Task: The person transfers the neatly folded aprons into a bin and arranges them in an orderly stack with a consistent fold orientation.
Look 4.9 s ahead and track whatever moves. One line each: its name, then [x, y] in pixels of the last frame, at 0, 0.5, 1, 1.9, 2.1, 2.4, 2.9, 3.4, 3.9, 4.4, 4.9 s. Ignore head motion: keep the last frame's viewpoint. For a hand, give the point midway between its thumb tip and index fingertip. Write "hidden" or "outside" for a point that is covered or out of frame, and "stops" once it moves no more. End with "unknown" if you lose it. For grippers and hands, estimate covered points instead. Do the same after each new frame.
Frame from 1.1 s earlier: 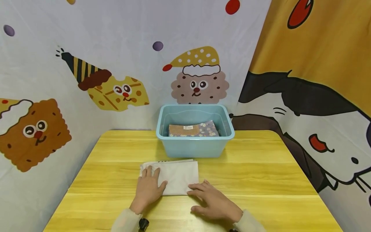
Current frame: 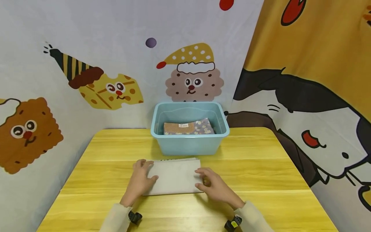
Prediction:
folded white apron: [173, 177] [173, 177] [173, 176] [171, 177] [172, 177] [173, 175] [176, 171] [182, 163] [186, 151] [187, 139] [186, 128]
left hand: [156, 170] [145, 173] [146, 175] [148, 173] [149, 171] [150, 169] [151, 164] [156, 156] [158, 142] [158, 131] [158, 121]
right hand: [196, 179] [200, 169] [200, 170] [197, 170] [198, 170] [201, 168] [206, 163] [213, 154] [217, 143] [218, 131] [216, 121]

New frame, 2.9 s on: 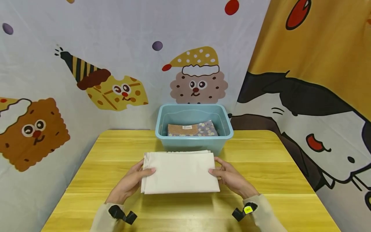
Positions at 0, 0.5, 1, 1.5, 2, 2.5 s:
folded white apron: [180, 172] [185, 164] [190, 152] [191, 140] [190, 129] [191, 121]
left hand: [156, 164] [160, 156] [163, 143] [163, 132] [163, 122] [164, 114]
right hand: [209, 165] [216, 156] [221, 145] [222, 133] [220, 122] [219, 115]

